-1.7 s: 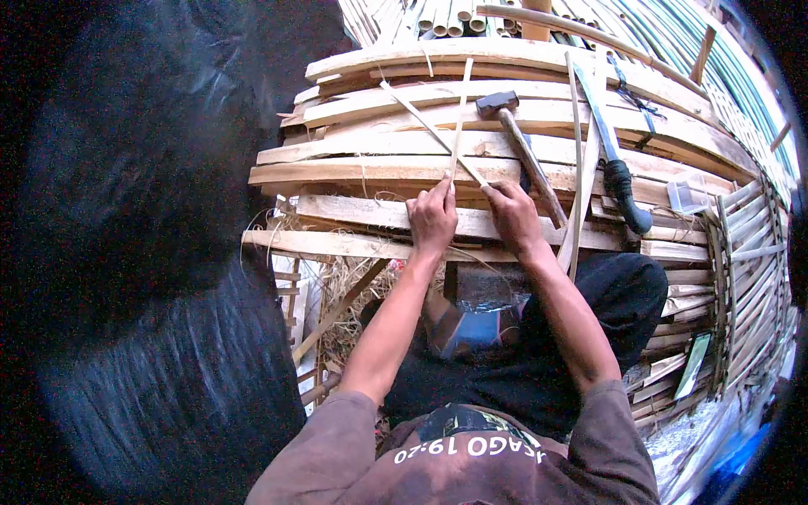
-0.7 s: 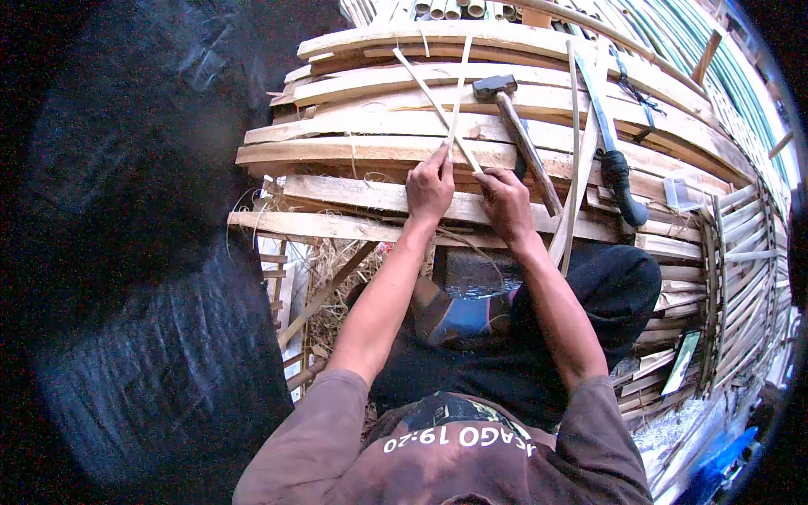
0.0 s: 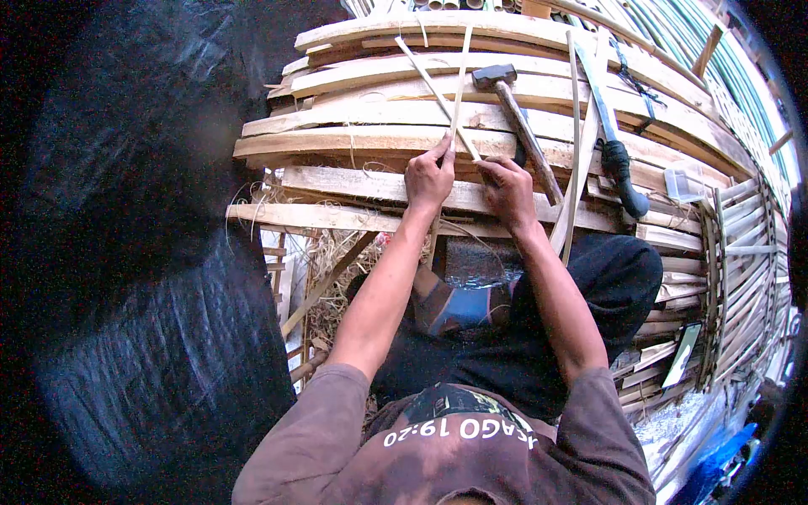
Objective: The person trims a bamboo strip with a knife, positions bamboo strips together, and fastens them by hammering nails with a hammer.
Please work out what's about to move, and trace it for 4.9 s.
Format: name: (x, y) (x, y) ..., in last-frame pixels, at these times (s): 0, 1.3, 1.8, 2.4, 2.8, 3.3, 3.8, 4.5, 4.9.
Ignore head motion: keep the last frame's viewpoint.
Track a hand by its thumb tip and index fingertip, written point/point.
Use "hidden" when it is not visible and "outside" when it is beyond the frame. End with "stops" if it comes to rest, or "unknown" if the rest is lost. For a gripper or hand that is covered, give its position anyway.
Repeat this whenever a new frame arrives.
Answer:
right hand: (489, 180)/(478, 162) (494, 178)/(484, 158) (518, 160)/(521, 150) (489, 200)/(487, 190) (483, 197)/(481, 188) (481, 194)/(483, 185) (481, 189)/(483, 182) (464, 114)/(454, 103) (459, 114)/(453, 107)

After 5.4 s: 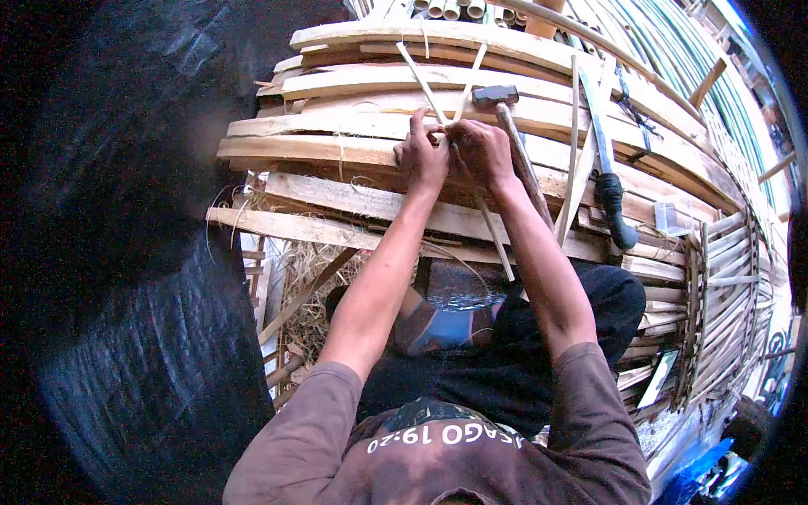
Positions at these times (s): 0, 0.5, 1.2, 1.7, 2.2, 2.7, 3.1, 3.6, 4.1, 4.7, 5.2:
hammer with wooden handle: (518, 145) (518, 145) (518, 145) (515, 141) (513, 109) (510, 115) (504, 127) (502, 149) (492, 171) (494, 157) (490, 153)
left hand: (448, 134)/(423, 109) (451, 133)/(419, 105) (450, 134)/(433, 113) (453, 134)/(436, 118) (454, 135)/(436, 119) (454, 137)/(437, 119) (453, 134)/(439, 116) (452, 135)/(437, 114) (453, 135)/(436, 108) (453, 136)/(437, 112) (451, 133)/(449, 129)
right hand: (454, 136)/(457, 133) (457, 142)/(451, 130) (471, 140)/(454, 115) (512, 158)/(528, 133) (492, 110)/(500, 92) (494, 116)/(494, 89) (492, 132)/(495, 106) (492, 159)/(497, 131) (488, 186)/(492, 155) (485, 165)/(493, 139) (484, 162)/(490, 135)

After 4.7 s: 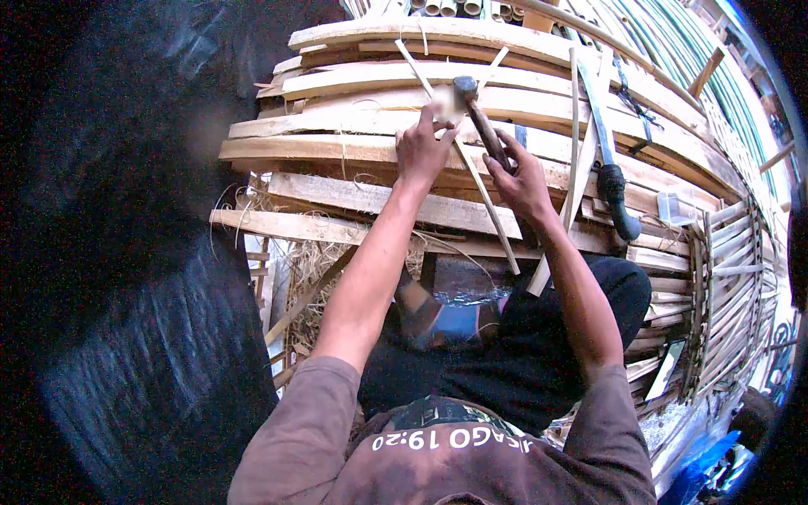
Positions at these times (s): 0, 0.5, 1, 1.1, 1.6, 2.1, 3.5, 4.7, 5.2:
left hand: (455, 131)/(438, 107) (452, 128)/(450, 124) (450, 127)/(448, 120) (449, 128)/(447, 122) (449, 129)/(448, 123) (453, 126)/(440, 107) (451, 129)/(432, 120) stops

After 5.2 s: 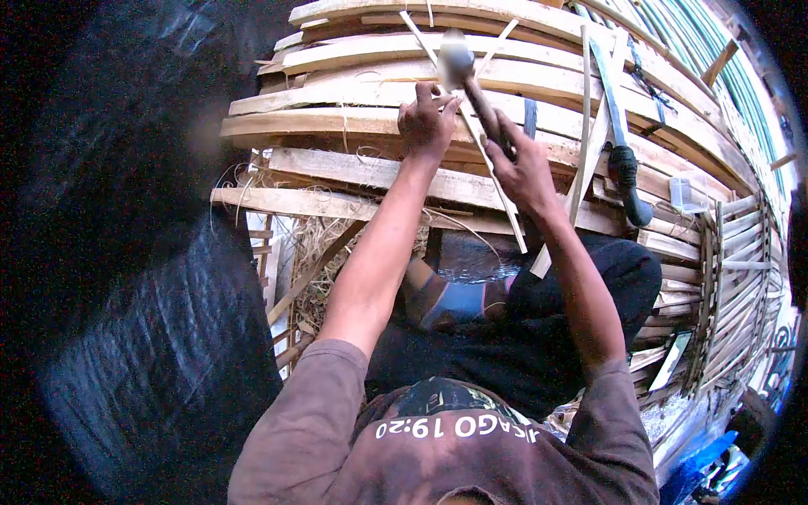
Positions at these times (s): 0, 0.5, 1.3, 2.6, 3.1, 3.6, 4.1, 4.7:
hammer with wooden handle: (492, 126) (503, 122) (491, 124) (518, 125) (490, 136) (494, 124) stops
left hand: (457, 101)/(434, 90) (459, 101)/(436, 91) (458, 101)/(436, 91) (466, 113)/(439, 90) (466, 118)/(440, 91) (470, 118)/(449, 100) (465, 139)/(449, 114) (481, 158)/(469, 119)
right hand: (489, 142)/(495, 110) (494, 134)/(501, 103) (486, 139)/(492, 107) (509, 133)/(517, 106) (483, 145)/(491, 113) (487, 130)/(496, 104) stops

